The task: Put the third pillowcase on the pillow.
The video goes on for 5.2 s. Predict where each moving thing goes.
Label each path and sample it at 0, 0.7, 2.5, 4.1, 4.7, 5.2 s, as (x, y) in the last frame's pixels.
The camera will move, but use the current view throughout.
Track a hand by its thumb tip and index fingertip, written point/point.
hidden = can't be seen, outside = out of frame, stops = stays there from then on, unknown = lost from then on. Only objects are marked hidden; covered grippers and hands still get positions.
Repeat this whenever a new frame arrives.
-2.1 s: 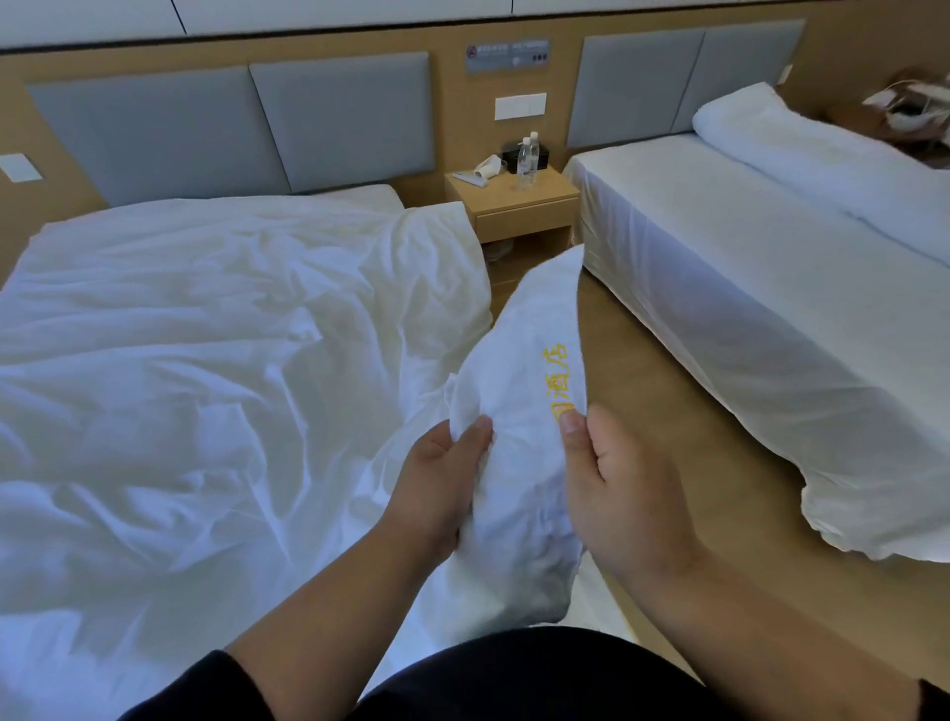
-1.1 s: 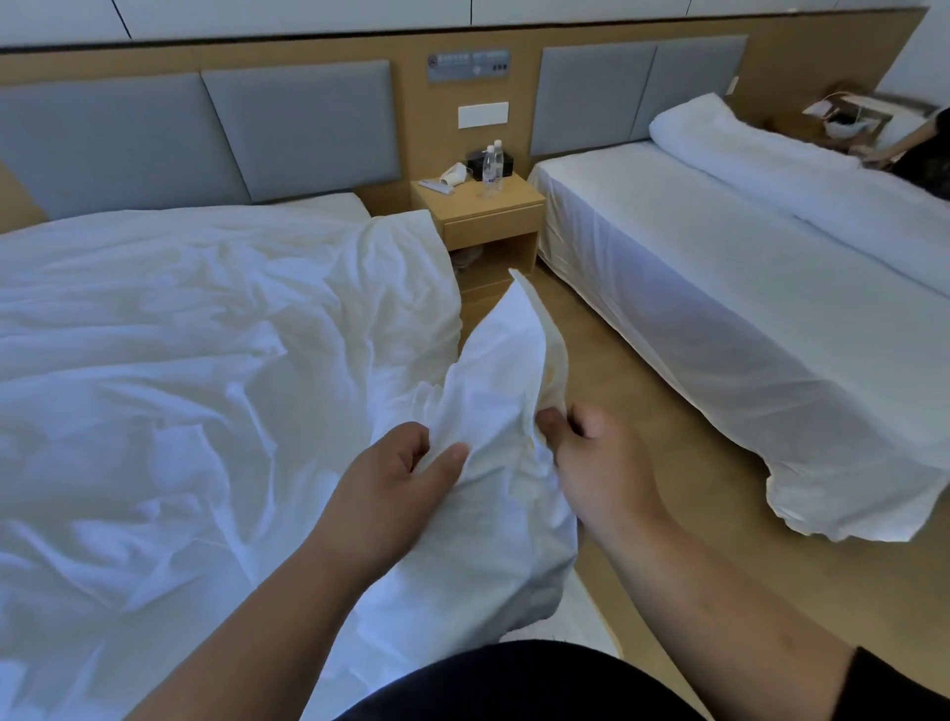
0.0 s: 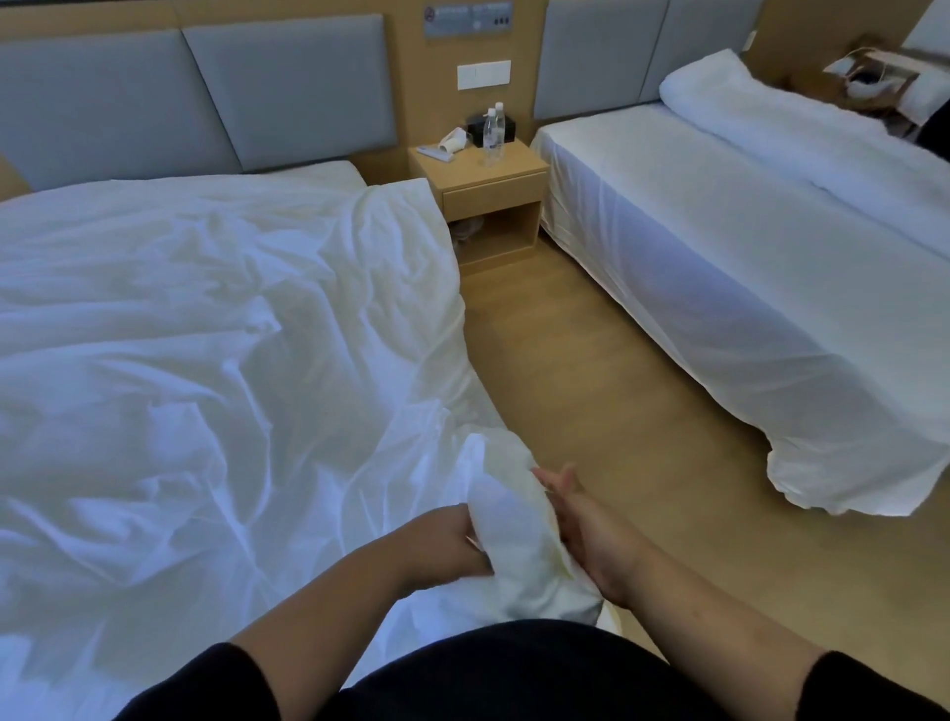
white duvet in its cover: (215, 379) (162, 404) (303, 417) (381, 562) (388, 587) (401, 594)
left hand: (507, 565)/(513, 540) (420, 368)/(426, 358) (616, 569)/(632, 517) (478, 663)/(454, 639) (432, 677)/(441, 677) outside
right hand: (554, 465)/(517, 481) (502, 542)/(526, 571) (579, 553)/(561, 534) (586, 612)/(574, 610) unknown

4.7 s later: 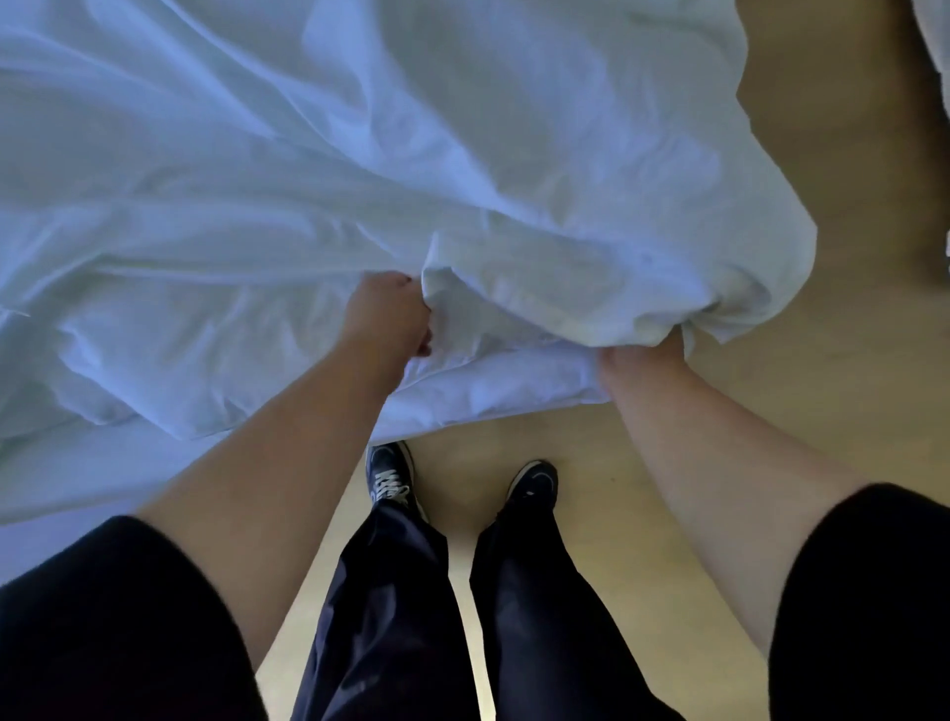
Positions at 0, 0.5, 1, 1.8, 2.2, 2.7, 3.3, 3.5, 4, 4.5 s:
white duvet in its cover: (356, 141) (366, 163) outside (306, 71) (303, 56) (155, 17) (99, 58) (87, 77) outside outside
left hand: (419, 301)/(430, 302) (364, 371)/(373, 369) outside (416, 352)/(372, 326) (229, 355)/(251, 326) (258, 399)/(257, 373) outside outside outside outside

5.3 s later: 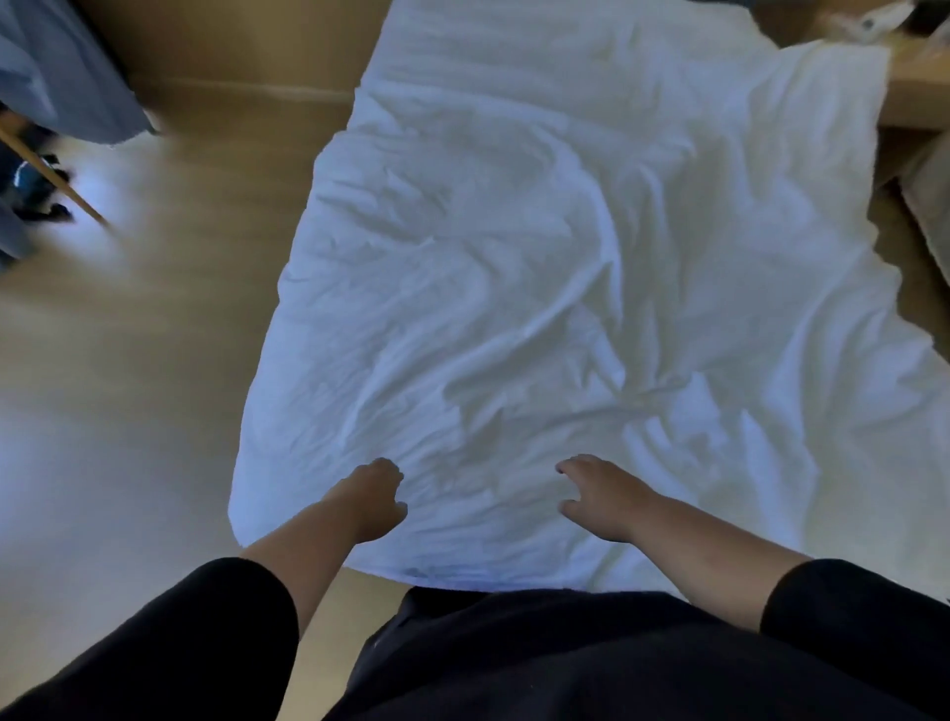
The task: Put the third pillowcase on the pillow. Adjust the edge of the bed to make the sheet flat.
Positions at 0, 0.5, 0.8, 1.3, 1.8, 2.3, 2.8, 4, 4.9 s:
white duvet in its cover: (609, 282) (609, 282) (609, 282) (609, 282) (800, 397) outside (430, 266) stops
left hand: (401, 501)/(396, 478) (692, 529)/(680, 482) (894, 589)/(876, 541) outside/(929, 514) (869, 560)/(856, 513) outside outside outside outside
right hand: (560, 500)/(558, 461) (914, 623)/(909, 560) outside outside (947, 544)/outside outside outside outside outside

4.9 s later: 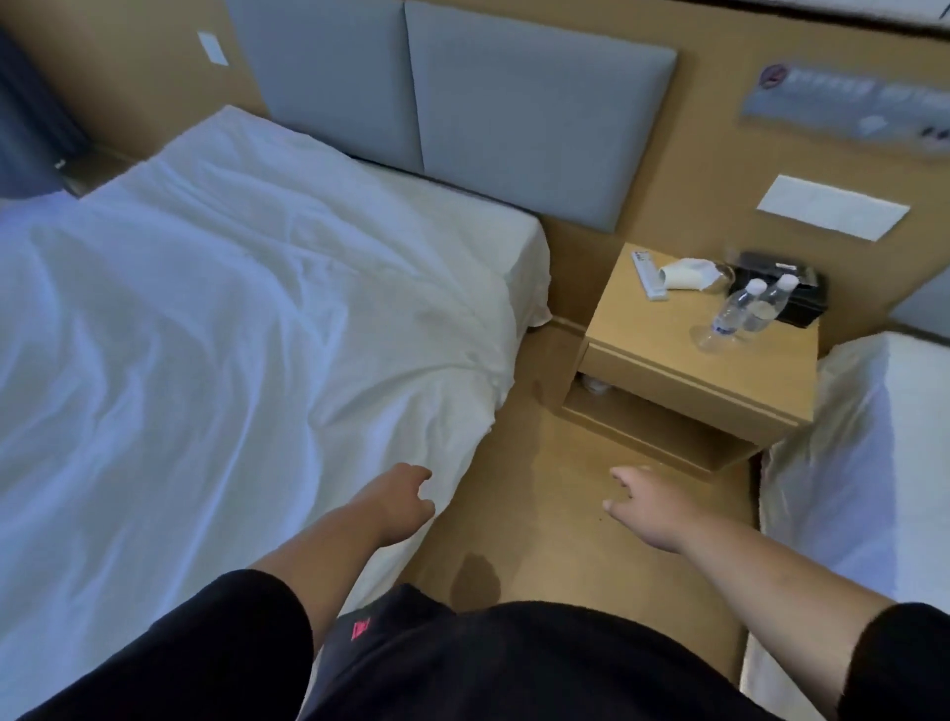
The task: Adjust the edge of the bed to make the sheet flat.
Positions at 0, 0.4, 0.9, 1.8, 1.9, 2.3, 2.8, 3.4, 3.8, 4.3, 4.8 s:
white duvet in its cover: (193, 372) (193, 372) (193, 372) (451, 191) (451, 183) (376, 222) (339, 217) (344, 208) (333, 245) (294, 346) (199, 456)
left hand: (430, 499)/(426, 466) (438, 355)/(437, 343) (444, 280)/(449, 278) (475, 153)/(476, 154) (478, 132)/(478, 130) (454, 241)/(445, 220) (426, 259)/(411, 252) (399, 223)/(369, 215) (400, 227)/(372, 221) (437, 388)/(411, 387) (272, 506)/(239, 517)
right hand: (603, 500)/(612, 467) (546, 346)/(551, 333) (513, 280)/(517, 281) (539, 176)/(545, 168) (543, 156)/(548, 145) (548, 237)/(555, 231) (383, 233)/(369, 225) (423, 199)/(434, 185) (423, 202)/(433, 184) (375, 370)/(347, 354) (268, 374)/(252, 357)

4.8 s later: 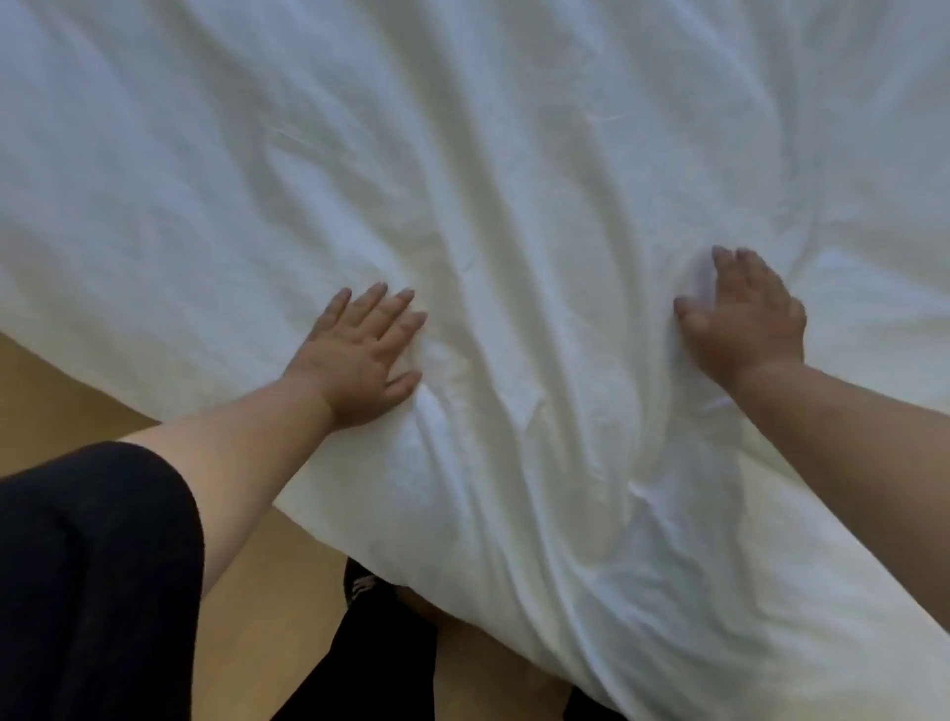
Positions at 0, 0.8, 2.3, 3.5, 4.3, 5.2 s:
white duvet in its cover: (505, 223) (308, 140) outside outside outside (12, 139)
left hand: (418, 369)/(414, 312) (157, 370)/(177, 312) outside outside outside outside
right hand: (686, 293)/(723, 251) (436, 289)/(472, 249) outside outside outside outside

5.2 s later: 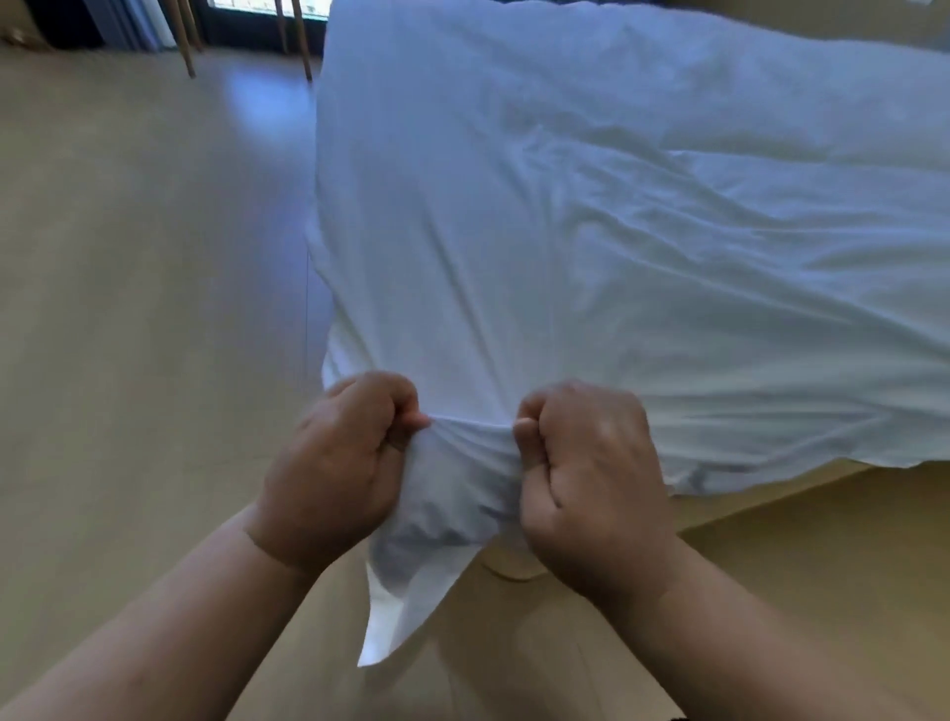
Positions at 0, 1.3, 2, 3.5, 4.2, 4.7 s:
white duvet in its cover: (653, 238) (586, 309) (726, 246) (847, 258) (856, 301) (840, 286)
left hand: (400, 408)/(408, 417) (335, 610)/(362, 557) (327, 503)/(304, 451) (696, 570)/(740, 519) (784, 530)/(750, 532) (725, 562)/(721, 560)
right hand: (532, 420)/(526, 434) (415, 589)/(401, 637) (744, 432)/(747, 388) (887, 472)/(856, 456) (930, 431)/(902, 414) outside

